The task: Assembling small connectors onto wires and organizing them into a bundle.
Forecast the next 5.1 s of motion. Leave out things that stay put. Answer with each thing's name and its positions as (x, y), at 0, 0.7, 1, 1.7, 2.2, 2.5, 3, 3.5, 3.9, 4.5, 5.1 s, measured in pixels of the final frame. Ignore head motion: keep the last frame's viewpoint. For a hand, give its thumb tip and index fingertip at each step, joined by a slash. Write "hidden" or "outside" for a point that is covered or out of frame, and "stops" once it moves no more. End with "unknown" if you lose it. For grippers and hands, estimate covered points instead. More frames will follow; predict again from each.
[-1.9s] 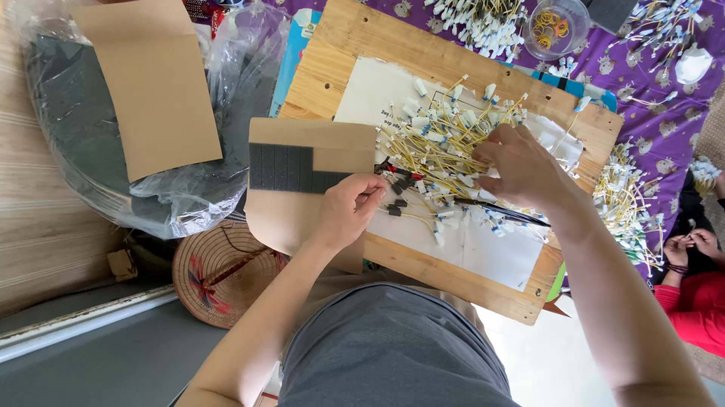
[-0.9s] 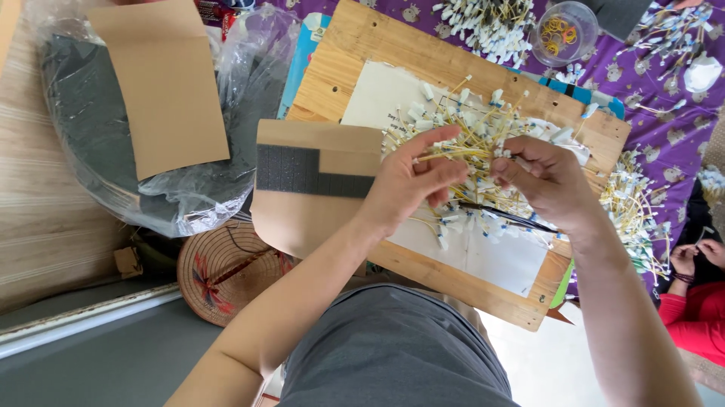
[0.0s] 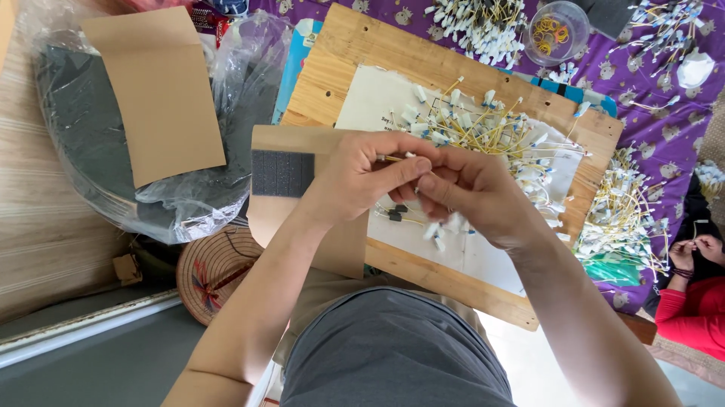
yellow wire with white connectors: (415, 161) (423, 174) (423, 178) (421, 176) (420, 180) (417, 182) (417, 183) (424, 182) (418, 204) (404, 203) (413, 215)
small grey foam pad: (309, 165) hidden hidden (301, 169) (379, 191) (402, 186) (401, 185) (403, 185) (398, 204) (394, 200) (400, 215)
left hand: (426, 166)/(435, 157) (380, 159)/(382, 154) (324, 158)/(332, 145) (311, 186)/(297, 184) (379, 194)/(358, 180) (394, 194)/(390, 192) (397, 185)/(391, 187) (379, 196)/(404, 211) (377, 187)/(395, 193) (358, 168)/(386, 167) (404, 227)/(409, 184)
right hand: (423, 180)/(411, 168) (409, 174)/(417, 169) (411, 181)/(420, 177) (412, 185)/(417, 178) (416, 192)/(415, 182) (418, 189)/(413, 180) (417, 190)/(412, 180) (427, 182)/(426, 181) (419, 206)/(417, 203) (414, 211)/(407, 212) (414, 219)/(416, 224)

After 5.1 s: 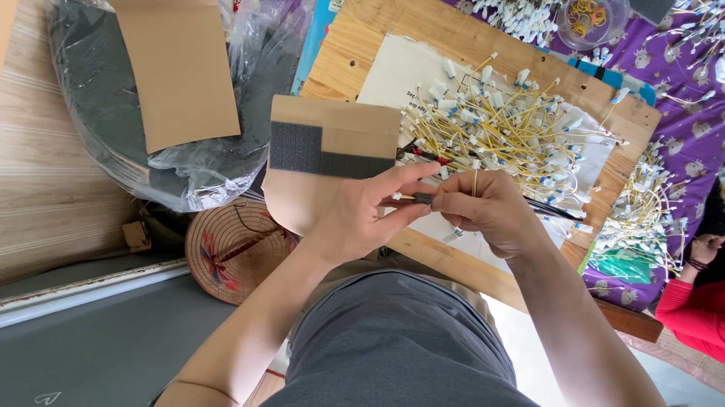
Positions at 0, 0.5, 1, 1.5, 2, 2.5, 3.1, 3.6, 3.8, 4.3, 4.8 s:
yellow wire with white connectors: hidden hidden (421, 152) (428, 153) (432, 155) (434, 154) (439, 155) (439, 156) (437, 155) (443, 158) (435, 177)
small grey foam pad: (382, 169) (382, 169) (382, 169) (380, 166) (366, 161) (421, 160) (425, 156) (425, 157) (424, 158) (429, 155) (421, 174)
left hand: (428, 211)/(438, 166) (420, 186)/(428, 174) (415, 146)/(411, 144) (382, 181)/(386, 153) (373, 183)/(360, 175) (409, 168)/(403, 171) (416, 160)/(404, 166) (417, 164)/(402, 172) (419, 159)/(404, 170) (401, 146)/(434, 169) (424, 183)/(421, 150)
right hand: (435, 204)/(437, 209) (470, 163)/(475, 137) (424, 167)/(406, 125) (431, 159)/(426, 148) (435, 163)/(428, 149) (439, 161)/(430, 151) (442, 161)/(434, 145) (440, 161)/(433, 146) (441, 163)/(436, 150) (444, 158)/(446, 157) (441, 179)/(442, 179)

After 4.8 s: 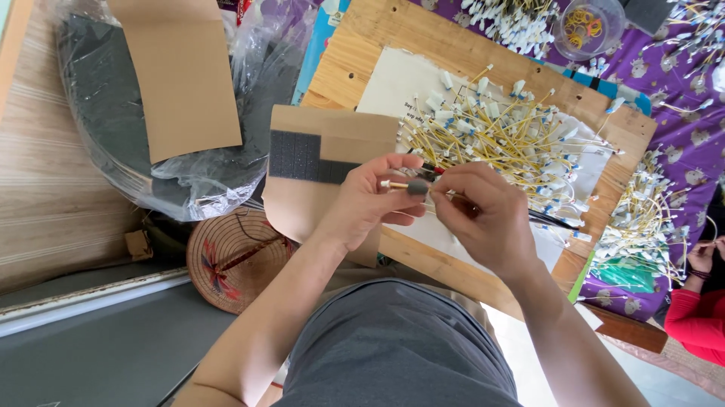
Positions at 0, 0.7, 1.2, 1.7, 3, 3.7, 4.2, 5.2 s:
yellow wire with white connectors: (431, 189) (431, 199) (435, 218) hidden hidden hidden hidden hidden
small grey foam pad: (417, 187) (419, 198) (411, 212) hidden hidden hidden hidden hidden
yellow wire with white connectors: hidden hidden hidden (527, 142) (494, 159) (412, 154) (419, 164) (432, 165)
small grey foam pad: (373, 170) (373, 170) (373, 170) (370, 176) (370, 164) (366, 150) (396, 168) (420, 165)
left hand: (421, 195)/(418, 162) (423, 216)/(424, 150) (426, 216)/(431, 210) (365, 176)/(374, 167) (367, 179)/(357, 171) (363, 159)/(358, 148) (388, 177)/(383, 169) (421, 165)/(407, 175)
right hand: (436, 192)/(437, 192) (437, 202)/(437, 209) (501, 172)/(492, 161) (530, 146)/(526, 139) (480, 165)/(475, 166) (412, 161)/(406, 153) (422, 165)/(415, 164) (436, 171)/(436, 167)

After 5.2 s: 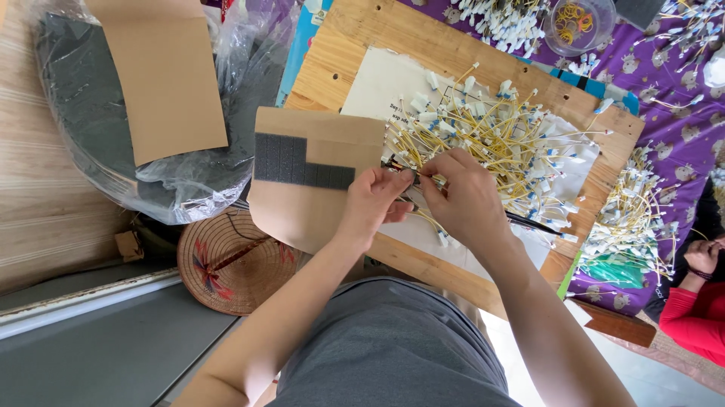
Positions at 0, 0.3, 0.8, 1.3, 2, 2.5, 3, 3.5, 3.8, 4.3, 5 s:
yellow wire with white connectors: (420, 174) (421, 180) (424, 191) (420, 201) (420, 212) (429, 213) (422, 199) stops
small grey foam pad: (408, 175) (410, 168) (410, 188) (407, 195) (411, 204) (408, 206) (404, 191) stops
small handful of yellow wires: hidden hidden hidden hidden hidden (576, 143) (582, 130) (575, 126) (560, 142) (560, 157) (518, 155)
left hand: (411, 173)/(398, 182) (368, 154)/(411, 174) (411, 194)/(408, 158) (397, 180)/(402, 157) (416, 224)/(419, 187) (411, 215)/(410, 192) (397, 199)/(398, 183) (354, 199)/(348, 178) (356, 202)/(352, 184) (353, 204)/(351, 186) (434, 130)/(458, 110)
right hand: (425, 179)/(425, 176) (427, 184)/(427, 183) (428, 195)/(430, 195) (422, 202)/(424, 202) (419, 228)/(421, 229) (593, 164)/(566, 122) (583, 155)/(574, 121) (552, 144)/(563, 104) (516, 151)/(545, 87) (534, 150)/(522, 137) (490, 173)/(492, 138)

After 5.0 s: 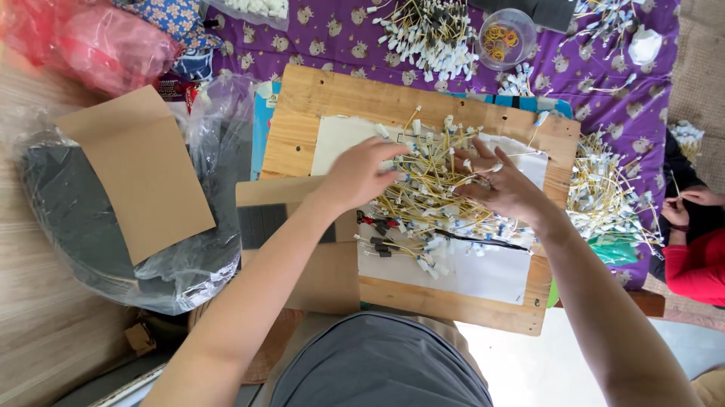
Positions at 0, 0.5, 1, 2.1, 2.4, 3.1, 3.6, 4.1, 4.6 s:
small handful of yellow wires: (478, 171) (467, 180) (474, 188) (475, 188) (473, 192) (466, 204) (472, 206) (473, 209) hidden
bunch of yellow connector wires: (428, 183) (428, 183) (428, 183) (428, 183) (428, 183) (428, 183) (428, 183) (428, 183) (441, 170)
left hand: (394, 170)/(410, 147) (418, 192)/(454, 167) (462, 192)/(475, 183) (419, 167)/(419, 170) (437, 132)/(433, 116) (401, 131)/(392, 126) (433, 159)/(420, 158) (432, 151)/(428, 153) (420, 169)/(416, 166)
right hand: (457, 194)/(450, 160) (443, 216)/(448, 149) (434, 206)/(435, 178) (470, 190)/(455, 157) (464, 194)/(446, 176) (451, 206)/(441, 190) (456, 210)/(452, 186) (465, 215)/(455, 185) (459, 217)/(467, 172)

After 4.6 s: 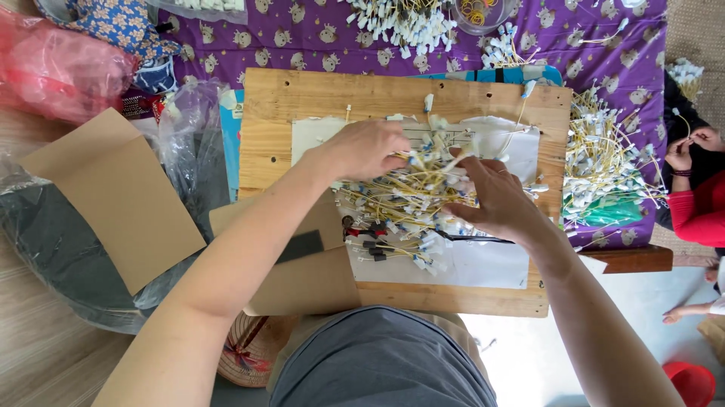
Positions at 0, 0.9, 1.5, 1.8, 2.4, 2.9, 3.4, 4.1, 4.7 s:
bunch of yellow connector wires: (417, 172) (397, 173) (382, 172) (364, 169) (389, 184) (403, 179) (420, 194) (442, 187) (413, 184)
yellow wire with white connectors: hidden hidden hidden hidden hidden (363, 119) (305, 104) hidden hidden
left hand: (401, 162)/(397, 158) (378, 163)/(359, 166) (359, 167)/(354, 169) (347, 169)/(328, 166) (401, 174)/(372, 177) (377, 151)/(375, 144) (320, 107)/(332, 121) (375, 162)/(379, 146) (407, 171)/(420, 180)
right hand: (447, 209)/(450, 159) (454, 189)/(441, 166) (463, 189)/(441, 149) (458, 188)/(441, 154) (427, 176)/(413, 115) (415, 200)/(408, 158) (435, 203)/(429, 206) (421, 195)/(429, 204) (401, 190)/(399, 154)

